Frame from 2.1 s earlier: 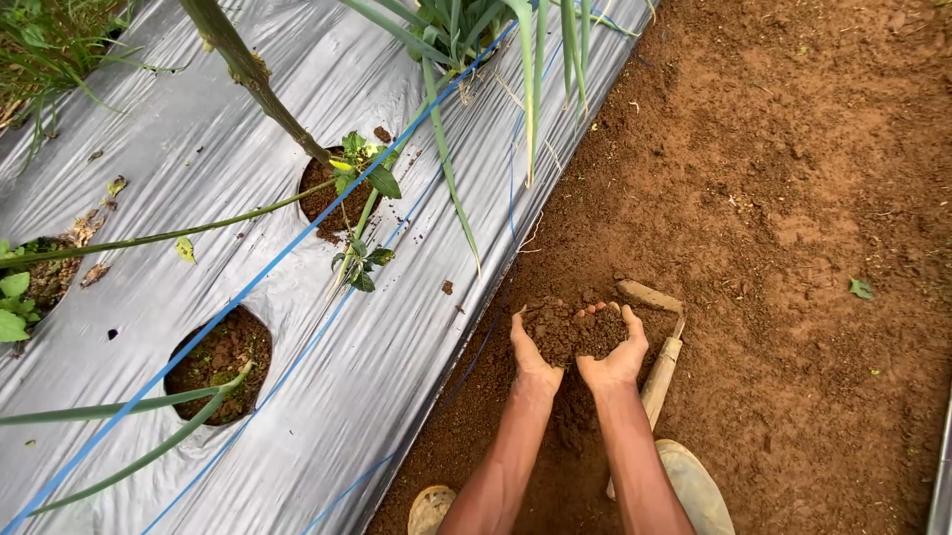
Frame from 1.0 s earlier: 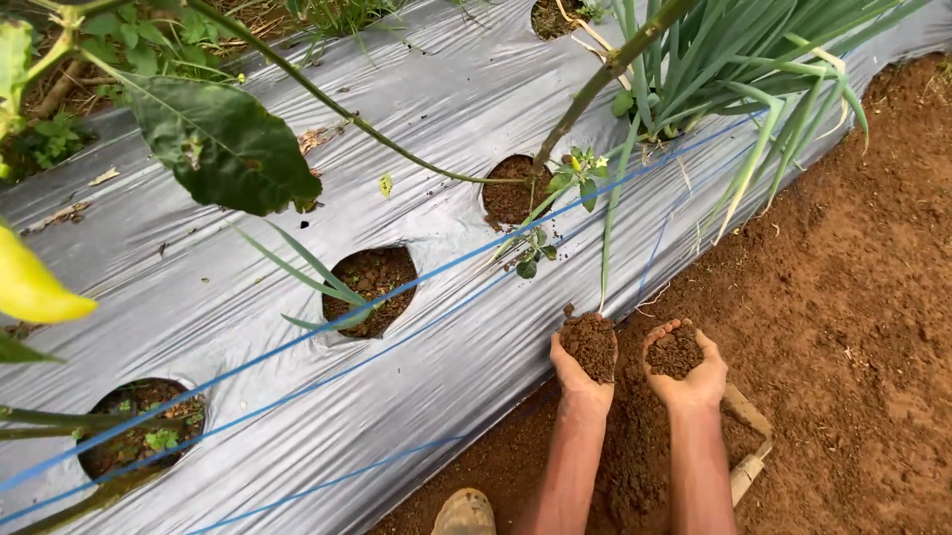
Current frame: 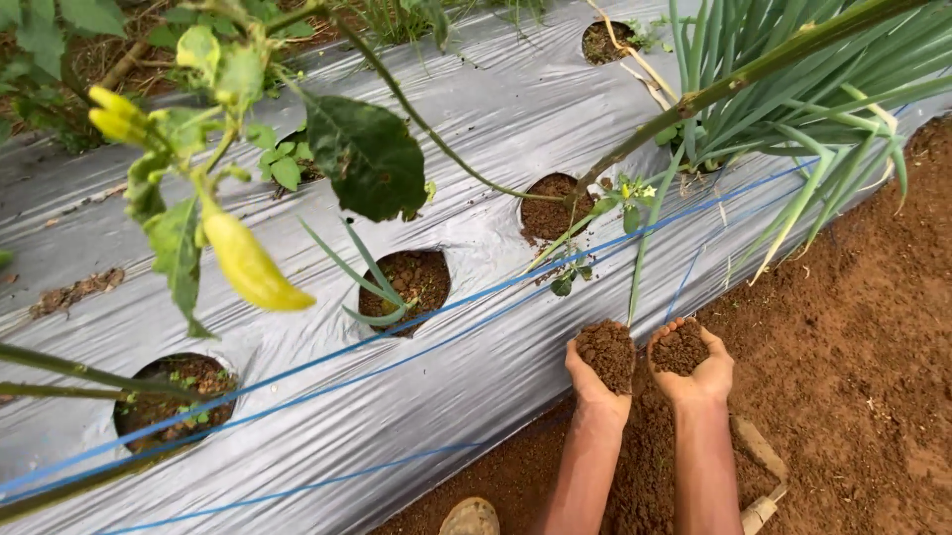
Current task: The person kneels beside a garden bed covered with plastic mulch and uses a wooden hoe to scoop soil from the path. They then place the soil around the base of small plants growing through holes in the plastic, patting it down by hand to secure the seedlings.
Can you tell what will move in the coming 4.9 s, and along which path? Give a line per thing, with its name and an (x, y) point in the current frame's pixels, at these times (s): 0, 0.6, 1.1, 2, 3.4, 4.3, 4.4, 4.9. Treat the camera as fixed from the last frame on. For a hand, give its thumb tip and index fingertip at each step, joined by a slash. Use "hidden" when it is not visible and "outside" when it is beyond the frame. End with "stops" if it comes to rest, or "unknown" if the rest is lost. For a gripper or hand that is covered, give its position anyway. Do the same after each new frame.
handful of brown soil: (613, 354) (562, 332) (546, 320) (494, 221) (560, 206) (560, 207) (560, 209) (557, 216)
left hand: (570, 335)/(603, 325) (533, 313)/(561, 299) (512, 311)/(539, 291) (465, 204)/(476, 225) (536, 227)/(540, 211) (559, 193)/(540, 188) (535, 172)/(519, 159) (538, 158)/(521, 147)
right hand: (701, 339)/(690, 329) (656, 174)/(644, 175) (598, 125)/(560, 142) (665, 221)/(646, 225) (591, 240)/(601, 234) (568, 188)/(577, 182) (569, 189)/(574, 182) (570, 185)/(568, 176)

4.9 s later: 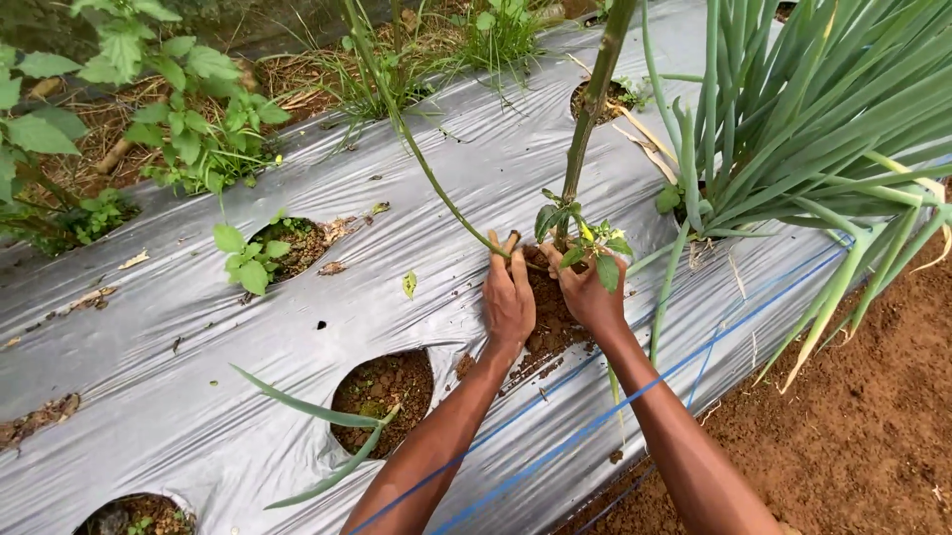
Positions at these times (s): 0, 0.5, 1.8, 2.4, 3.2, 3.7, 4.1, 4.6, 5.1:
handful of brown soil: (549, 305) (553, 311) (560, 288) (558, 298) (554, 300) (546, 304) (542, 308) (542, 308) (550, 300)
left hand: (519, 251)/(502, 235) (581, 242)/(495, 232) (567, 246)/(505, 220) (566, 252)/(507, 227) (569, 251)/(513, 225) (567, 245)/(511, 224) (556, 257)/(505, 238) (565, 251)/(501, 239) (558, 257)/(498, 238)
right hand: (561, 268)/(559, 258) (551, 263)/(555, 271) (526, 323)/(522, 322) (568, 339)/(573, 312) (561, 297)/(569, 280) (566, 285)/(561, 275) (560, 304)/(560, 284) (542, 308)/(566, 269) (561, 323)/(560, 315)

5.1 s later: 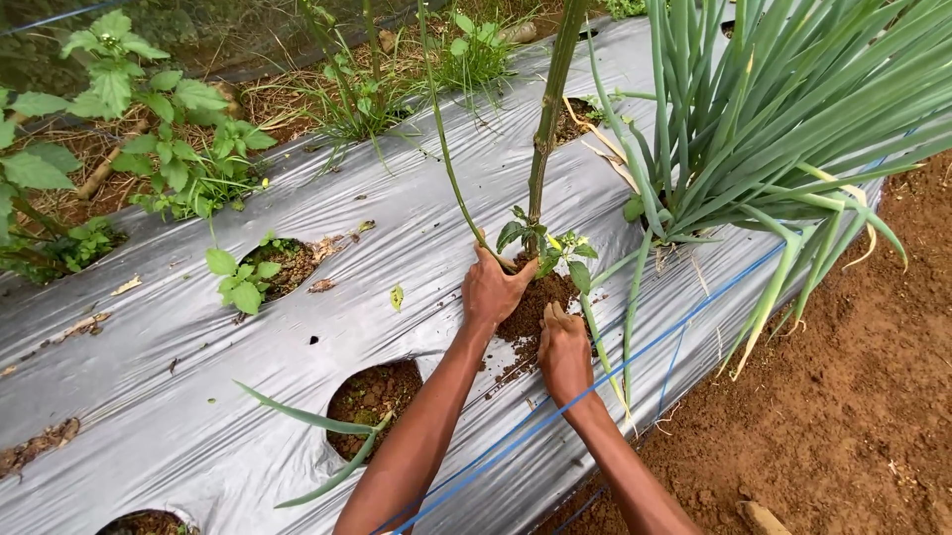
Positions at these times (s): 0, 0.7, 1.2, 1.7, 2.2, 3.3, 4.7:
handful of brown soil: (534, 305) (530, 318) (524, 312) (553, 297) (551, 299) (538, 311) (547, 300)
left hand: (539, 265)/(483, 249) (547, 257)/(484, 246) (547, 261)/(498, 252) (547, 257)/(488, 249) (546, 261)/(501, 256) (549, 260)/(502, 255) (542, 265)/(487, 251)
right hand: (545, 326)/(544, 319) (540, 298)/(548, 272) (528, 312)/(527, 296) (509, 329)/(518, 302) (507, 329)/(526, 294) (548, 318)/(545, 307) (529, 333)/(513, 326)

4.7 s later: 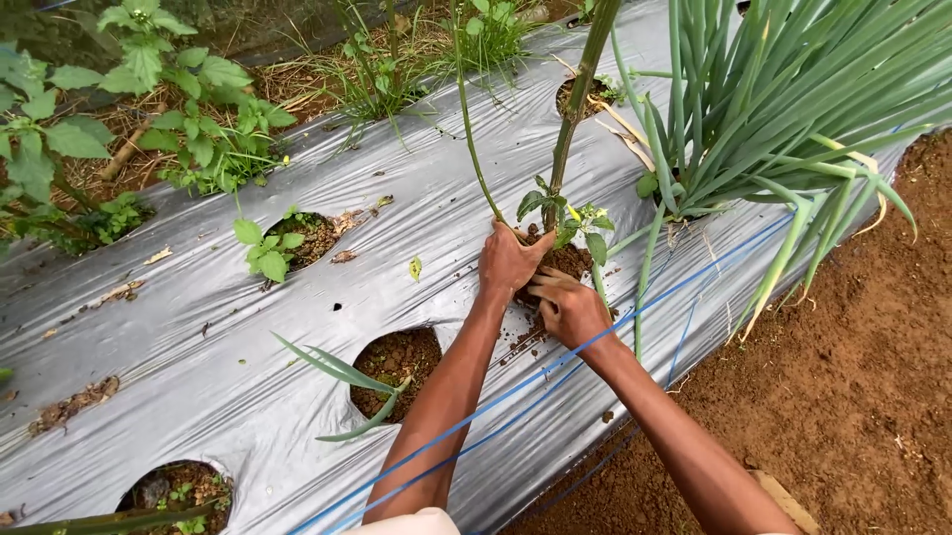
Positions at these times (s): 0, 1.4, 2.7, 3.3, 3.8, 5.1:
handful of brown soil: (559, 267) (550, 277) (547, 276) (539, 284) (542, 282) (538, 289)
right hand: (541, 299)/(525, 293) (558, 315)/(572, 294) (561, 282)/(575, 257) (550, 260)/(551, 250) (543, 254)/(550, 250) (542, 267)/(559, 260)

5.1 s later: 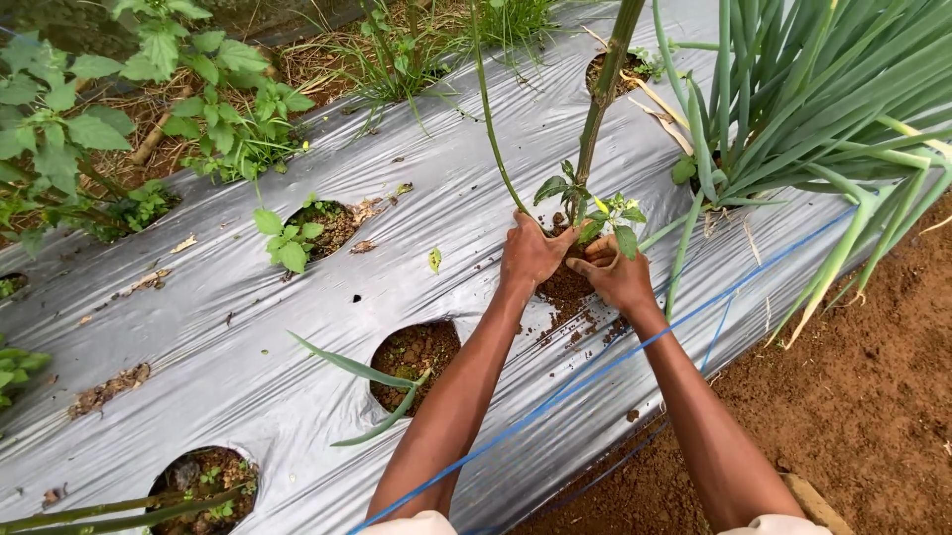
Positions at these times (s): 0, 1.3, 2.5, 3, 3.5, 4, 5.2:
handful of brown soil: (565, 285) (594, 261) (585, 267) (585, 267) (585, 267) (577, 251) (584, 272)
left hand: (584, 229)/(521, 220) (586, 225)/(522, 214) (576, 225)/(537, 205) (578, 222)/(545, 215) (586, 220)/(531, 190) (581, 223)/(530, 189) (594, 218)/(548, 208)
right hand: (569, 263)/(588, 256) (556, 299)/(549, 292) (673, 462)/(679, 467) (748, 481)/(723, 510) (647, 229)/(629, 247) (586, 253)/(599, 227) (581, 269)/(590, 261)

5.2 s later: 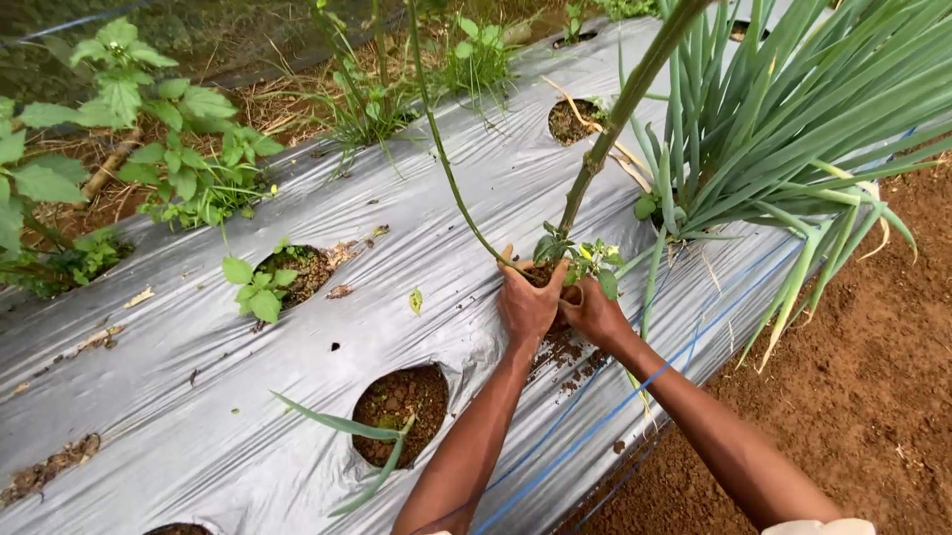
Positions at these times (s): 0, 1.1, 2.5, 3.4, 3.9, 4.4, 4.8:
handful of brown soil: (562, 315) (601, 312) (601, 312) (601, 312) (601, 312) (601, 312) hidden
left hand: (568, 263)/(523, 253) (569, 270)/(506, 242) (569, 269)/(518, 260) (571, 270)/(514, 246) (528, 269)/(504, 248) (564, 272)/(502, 244) (585, 286)/(519, 273)
right hand: (555, 308)/(563, 300) (564, 302)/(562, 283) (597, 299)/(597, 303) (587, 273)/(581, 227) (561, 246)/(545, 231) (564, 260)/(546, 238) (576, 250)/(557, 233)

